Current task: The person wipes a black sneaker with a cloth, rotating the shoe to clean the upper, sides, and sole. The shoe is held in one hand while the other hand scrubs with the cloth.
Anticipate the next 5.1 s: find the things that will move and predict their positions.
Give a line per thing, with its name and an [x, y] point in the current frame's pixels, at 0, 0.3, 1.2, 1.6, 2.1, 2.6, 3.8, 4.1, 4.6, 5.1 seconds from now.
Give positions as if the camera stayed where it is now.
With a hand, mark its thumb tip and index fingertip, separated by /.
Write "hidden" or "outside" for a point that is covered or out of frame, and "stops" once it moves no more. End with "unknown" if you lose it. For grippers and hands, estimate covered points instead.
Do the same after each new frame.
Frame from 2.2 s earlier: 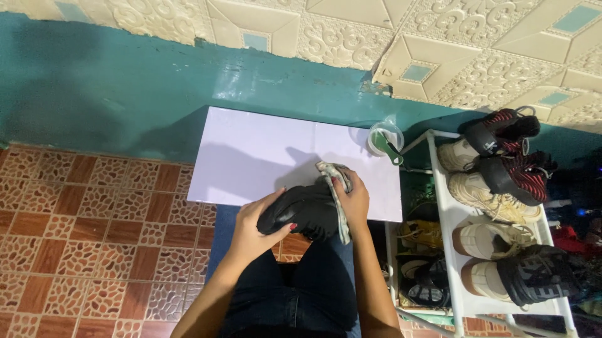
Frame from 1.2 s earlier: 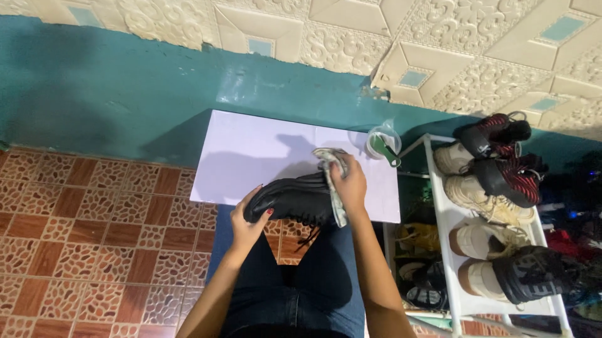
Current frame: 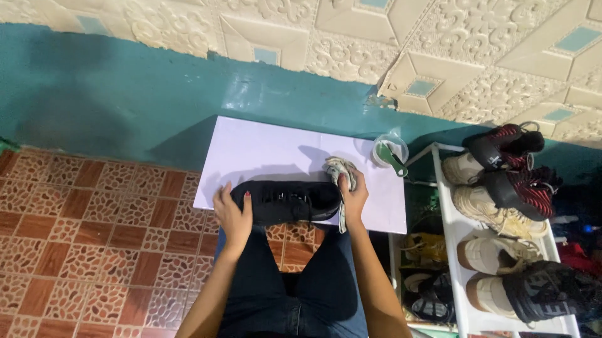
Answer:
patterned white cloth: [341, 181] [344, 183] [346, 193] [328, 188] [325, 217] [303, 227] [325, 210] [282, 243] [317, 236] [293, 214]
left hand: [250, 196]/[233, 185] [305, 228]/[302, 180] [312, 212]/[295, 180] [306, 209]/[299, 176] [306, 204]/[301, 175] [294, 188]/[295, 180] [208, 180]/[228, 168] [268, 207]/[270, 184] [288, 190]/[291, 191] [223, 191]/[218, 186]
right hand: [340, 176]/[349, 169] [350, 170]/[356, 167] [349, 188]/[360, 185] [327, 190]/[344, 182] [331, 209]/[342, 202] [304, 225]/[314, 215] [334, 203]/[337, 196] [280, 243]/[279, 233] [322, 228]/[325, 221] [298, 221]/[300, 212]

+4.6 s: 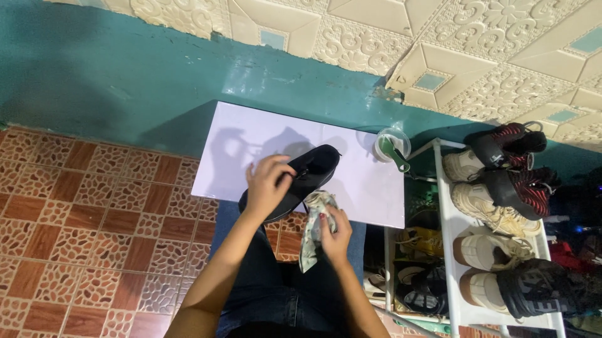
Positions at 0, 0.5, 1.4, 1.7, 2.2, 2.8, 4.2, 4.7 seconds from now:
black sneaker: [292, 182] [285, 182] [290, 185] [291, 179] [304, 147] [306, 167] [311, 172] [315, 172]
patterned white cloth: [316, 222] [293, 199] [320, 212] [321, 220] [344, 220] [351, 201] [314, 173] [316, 180]
left hand: [290, 174]/[293, 175] [223, 173]/[218, 168] [286, 173]/[298, 171] [298, 167]/[307, 162] [300, 139]/[297, 135] [290, 143]/[284, 144] [310, 161]/[303, 136] [304, 158]/[298, 136]
right hand: [322, 213]/[325, 207] [297, 206]/[300, 197] [332, 211]/[334, 200] [331, 215]/[333, 206] [356, 215]/[357, 208] [356, 207]/[361, 195] [312, 176]/[314, 165] [310, 190]/[306, 173]

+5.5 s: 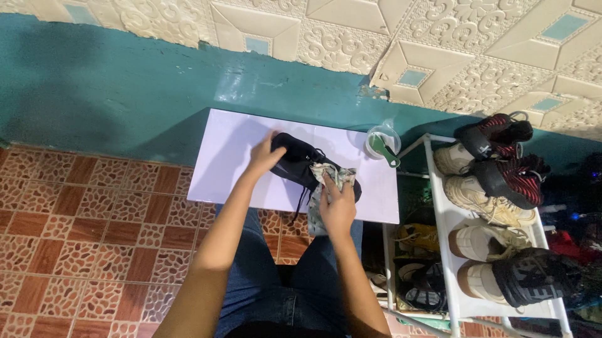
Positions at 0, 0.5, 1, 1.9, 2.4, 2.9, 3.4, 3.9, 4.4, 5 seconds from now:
black sneaker: [312, 169] [309, 169] [306, 167] [310, 185] [316, 192] [311, 198] [308, 197] [308, 194] [310, 191] [304, 178]
patterned white cloth: [327, 188] [316, 181] [291, 191] [327, 180] [305, 190] [330, 184] [344, 182] [343, 179] [348, 179] [330, 181]
left hand: [288, 149]/[279, 132] [283, 174]/[269, 160] [277, 183]/[268, 166] [290, 212]/[284, 190] [292, 219]/[280, 197] [292, 226]/[268, 190] [290, 225]/[263, 190] [290, 224]/[263, 189] [291, 223]/[267, 185] [282, 209]/[256, 177]
right hand: [327, 191]/[326, 176] [321, 177]/[322, 164] [294, 198]/[294, 183] [328, 185]/[332, 173] [297, 204]/[297, 200] [321, 194]/[323, 194] [339, 184]/[343, 181] [337, 179]/[342, 181] [346, 176]/[351, 181] [327, 181]/[329, 173]

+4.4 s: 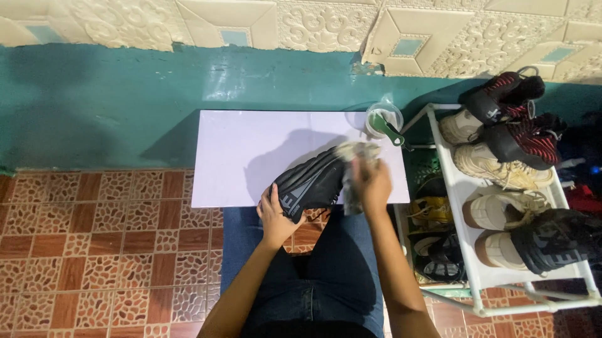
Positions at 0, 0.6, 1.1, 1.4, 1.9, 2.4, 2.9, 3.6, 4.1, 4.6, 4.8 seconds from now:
black sneaker: [318, 181] [311, 169] [310, 171] [310, 166] [294, 171] [291, 190] [284, 182] [316, 162] [318, 162] [324, 162] [324, 161]
patterned white cloth: [356, 164] [337, 169] [347, 180] [320, 194] [298, 200] [281, 203] [294, 189] [296, 191] [313, 191] [335, 180] [333, 180]
left hand: [303, 215]/[273, 181] [292, 204]/[261, 175] [299, 215]/[283, 174] [305, 197]/[286, 170] [267, 187]/[269, 186] [248, 210]/[266, 224] [278, 230]/[242, 193] [291, 192]/[284, 164] [296, 201]/[295, 164] [298, 199]/[296, 170] [297, 200]/[298, 167]
right hand: [353, 161]/[359, 166] [334, 169]/[335, 161] [355, 163]/[359, 160] [320, 199]/[319, 189] [298, 210]/[293, 198] [284, 218]/[281, 213] [293, 190]/[290, 182] [295, 207]/[290, 203] [314, 208]/[308, 201] [334, 195]/[327, 183] [325, 191]/[324, 183]

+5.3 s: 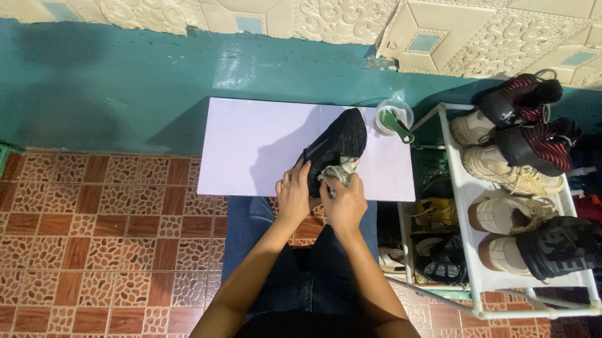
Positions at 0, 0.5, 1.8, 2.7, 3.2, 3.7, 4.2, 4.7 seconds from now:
black sneaker: [334, 150] [333, 150] [331, 165] stops
patterned white cloth: [339, 174] [345, 169] [354, 165] [343, 174] [359, 167] [360, 170] stops
left hand: [300, 194]/[310, 162] [309, 191]/[312, 165] [304, 196]/[309, 149] [310, 199]/[314, 156] [310, 198]/[312, 156] [309, 199]/[312, 157] [310, 203]/[313, 156] [309, 204]/[313, 159]
right hand: [325, 183]/[328, 183] [335, 180]/[339, 183] [344, 171]/[346, 172] [334, 182]/[340, 181] [348, 174]/[349, 174] [347, 178]/[348, 179] [351, 179]/[356, 180] [370, 156]/[372, 154]

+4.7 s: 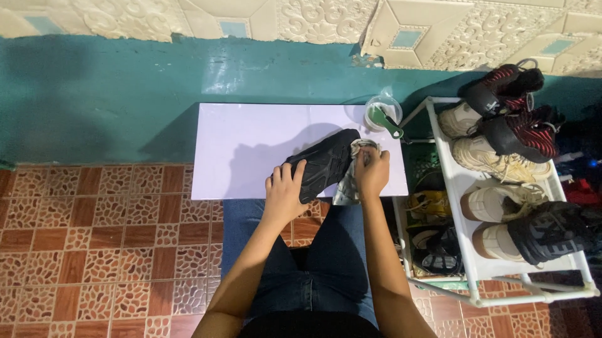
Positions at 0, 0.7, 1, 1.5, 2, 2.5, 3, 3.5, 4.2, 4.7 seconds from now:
black sneaker: [322, 165] [319, 165] [319, 164] [316, 170] [314, 166] [318, 161] [320, 163] [304, 160] [306, 163] [303, 165]
patterned white cloth: [354, 169] [352, 160] [356, 163] [353, 168] [322, 171] [324, 177] [318, 180] [308, 183] [337, 144] [338, 147]
left hand: [302, 206]/[303, 161] [305, 206]/[301, 163] [305, 205]/[300, 160] [300, 205]/[284, 162] [300, 199]/[279, 163] [309, 200]/[284, 164] [309, 200]/[288, 170] [287, 195]/[274, 164] [295, 203]/[283, 162] [293, 206]/[280, 168]
right hand: [360, 154]/[362, 152] [357, 144]/[359, 142] [366, 145]/[367, 146] [363, 157]/[365, 158] [321, 171]/[322, 169] [323, 179]/[324, 179] [315, 188]/[315, 186] [306, 188]/[306, 184] [340, 134]/[342, 131] [346, 132]/[348, 130]

